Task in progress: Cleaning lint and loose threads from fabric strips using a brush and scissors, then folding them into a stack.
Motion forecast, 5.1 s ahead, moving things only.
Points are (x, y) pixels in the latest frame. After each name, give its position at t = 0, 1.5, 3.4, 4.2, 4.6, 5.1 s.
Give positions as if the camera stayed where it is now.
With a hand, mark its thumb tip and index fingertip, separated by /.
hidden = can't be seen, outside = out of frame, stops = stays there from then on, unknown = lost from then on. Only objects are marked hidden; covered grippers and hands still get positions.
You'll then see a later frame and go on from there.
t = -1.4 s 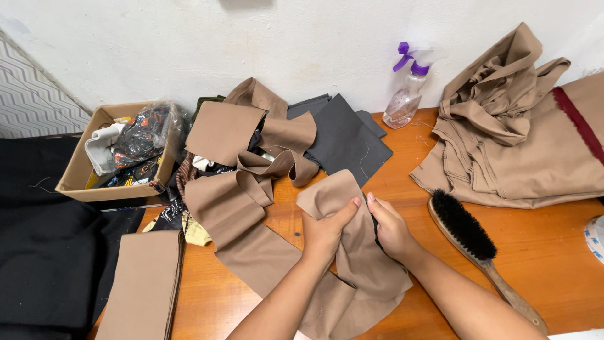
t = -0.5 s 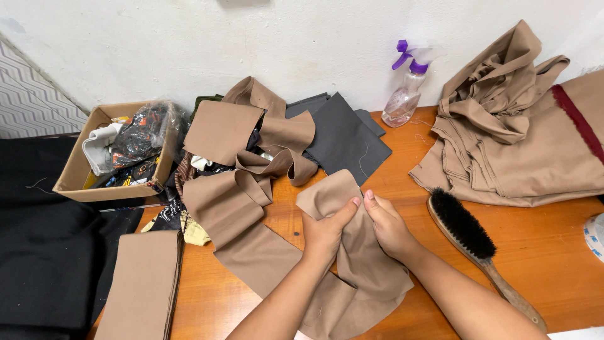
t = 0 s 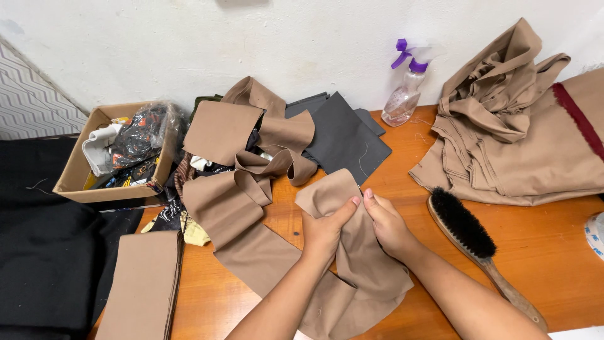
long tan fabric strip: (274, 264) outside outside stops
left hand: (367, 195)/(342, 184) outside outside outside outside outside
right hand: (370, 191)/(349, 204) outside outside unknown

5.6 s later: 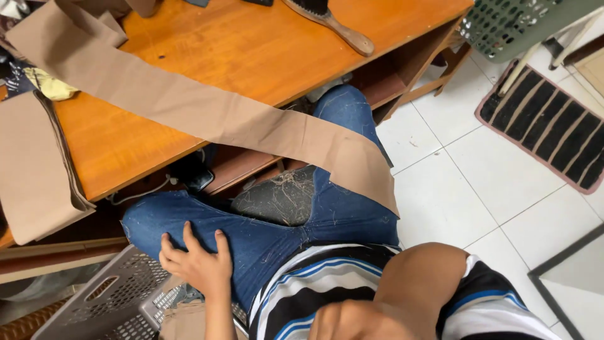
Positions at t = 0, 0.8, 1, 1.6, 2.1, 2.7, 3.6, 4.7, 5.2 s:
long tan fabric strip: (217, 115) (238, 121) (247, 123) (255, 126) (246, 125) (254, 125) (214, 120) (183, 131) (177, 124)
left hand: (216, 232)/(188, 225) (351, 161)/(339, 142) (343, 158)/(342, 148) (350, 147)/(346, 134) (328, 141)/(328, 132) (390, 190)/(389, 153) (300, 154)/(324, 121) (166, 157)/(182, 104) (162, 164)/(180, 111)
right hand: outside (402, 174)/(385, 181) (405, 178)/(393, 180) (424, 182)/(424, 165) (414, 175)/(405, 174) (424, 170)/(390, 186) (440, 132)/(411, 113) (337, 222)/(330, 203) (337, 37)/(330, 4)

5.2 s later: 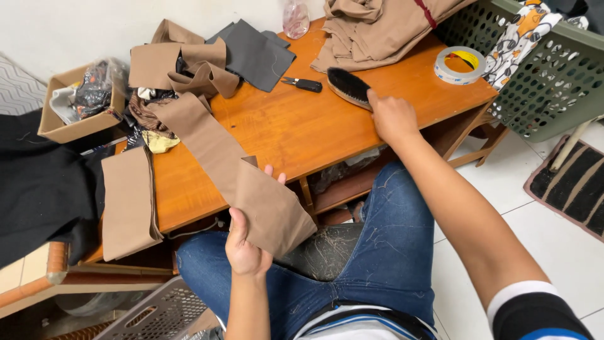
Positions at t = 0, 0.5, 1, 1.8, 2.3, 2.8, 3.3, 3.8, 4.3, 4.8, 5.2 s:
long tan fabric strip: (243, 179) (247, 190) (245, 189) (251, 187) (252, 186) (262, 185) (266, 197) (248, 179) (247, 183) (258, 207) (251, 204)
wooden brush with black bristles: (363, 96) (452, 179) (438, 151) (371, 293) (372, 264) (410, 297) (415, 208) (358, 180) (397, 221) (353, 261) (397, 132)
left hand: (233, 208)/(250, 172) (244, 210)/(269, 171) (250, 210)/(275, 170) (262, 203)/(288, 170) (269, 201)/(292, 169) (278, 203)/(301, 173) (305, 207)/(341, 190) (261, 189)/(293, 176) (308, 230)/(317, 215) (348, 256)/(345, 259) (302, 243)/(311, 198)
right hand: (374, 118)/(369, 95) (470, 199)/(481, 214) (454, 174)/(438, 150) (400, 304)/(384, 297) (393, 274)/(384, 273) (431, 309)/(418, 284) (429, 229)/(429, 213) (385, 181)/(385, 199) (421, 206)/(415, 225) (382, 240)/(394, 249) (412, 161)/(416, 145)

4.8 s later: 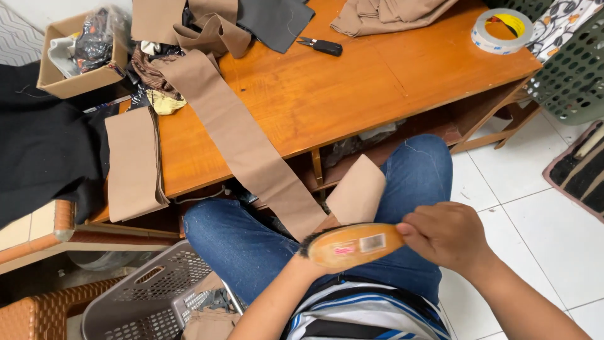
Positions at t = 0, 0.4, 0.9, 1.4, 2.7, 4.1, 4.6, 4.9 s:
long tan fabric strip: (269, 179) (264, 177) (251, 176) (249, 174) (246, 168) (260, 175) (288, 178) (291, 175)
wooden brush with black bristles: (370, 244) (429, 105) (386, 61) (378, 65) (383, 70) stops
left hand: (362, 237)/(358, 239) (318, 222)/(328, 174) (319, 242)/(335, 186) (316, 242)/(340, 191) (222, 205)/(245, 150) (262, 185)/(268, 182) (307, 200)/(302, 193) (316, 193)/(311, 188)
right hand: (402, 223)/(413, 232) (440, 139)/(447, 121) (406, 78)/(399, 68) (397, 85)/(393, 73) (338, 234)/(358, 245) (364, 223)/(364, 227) (408, 221)/(408, 223) (415, 223)/(425, 222)

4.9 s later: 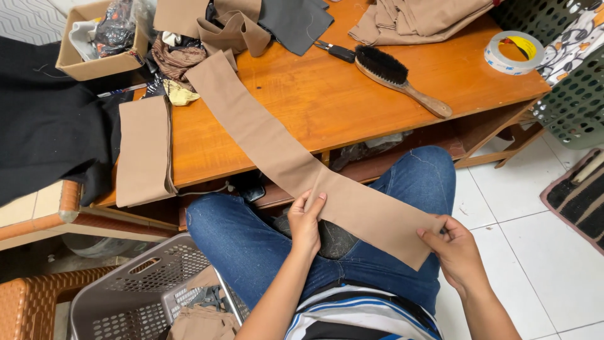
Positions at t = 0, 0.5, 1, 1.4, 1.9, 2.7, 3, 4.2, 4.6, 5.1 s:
long tan fabric strip: (300, 175) (301, 173) (287, 187) (285, 183) (291, 194) (275, 173) (271, 174) (292, 176) (295, 181) (290, 177)
left hand: (324, 194)/(319, 189) (317, 188)/(308, 182) (314, 203)/(278, 207) (318, 197)/(299, 177) (325, 225)/(278, 224) (336, 270)/(353, 255) (333, 275)/(353, 259) (290, 205)/(317, 170) (307, 217)/(333, 187) (302, 217)/(326, 187)
right hand: (420, 231)/(430, 231) (421, 229)/(436, 224) (428, 225)/(426, 216) (457, 225)/(447, 219) (446, 244)/(444, 235) (279, 157)/(284, 151) (279, 161)/(285, 148) (400, 253)/(398, 247) (393, 241)/(378, 220) (421, 195)/(414, 197)

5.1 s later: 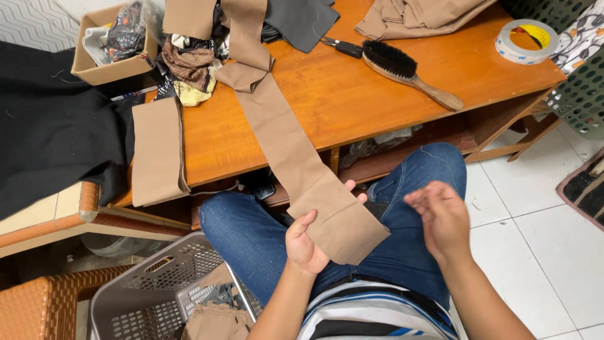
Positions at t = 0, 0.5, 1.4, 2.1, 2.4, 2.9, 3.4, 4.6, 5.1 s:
long tan fabric strip: (302, 172) (305, 167) (338, 179) (299, 141) (299, 142) (298, 145) (295, 160) (290, 152) (285, 150)
wooden brush with black bristles: (407, 74) (407, 74) (407, 74) (407, 74) (407, 74) (407, 74) (407, 74) (409, 71) (368, 251)
left hand: (316, 212)/(339, 181) (297, 195)/(337, 162) (344, 206)/(349, 185) (342, 203)/(356, 192) (339, 203)/(352, 198) (309, 192)/(331, 179) (308, 185)/(326, 162) (284, 182)/(329, 147) (273, 179)/(310, 138)
right hand: (435, 187)/(428, 190) (396, 245)/(375, 216) (483, 257)/(463, 249) (333, 135)/(325, 142) (329, 212)/(323, 169) (364, 240)/(348, 236) (380, 272)/(366, 262) (418, 83)/(430, 81) (393, 232)/(388, 239)

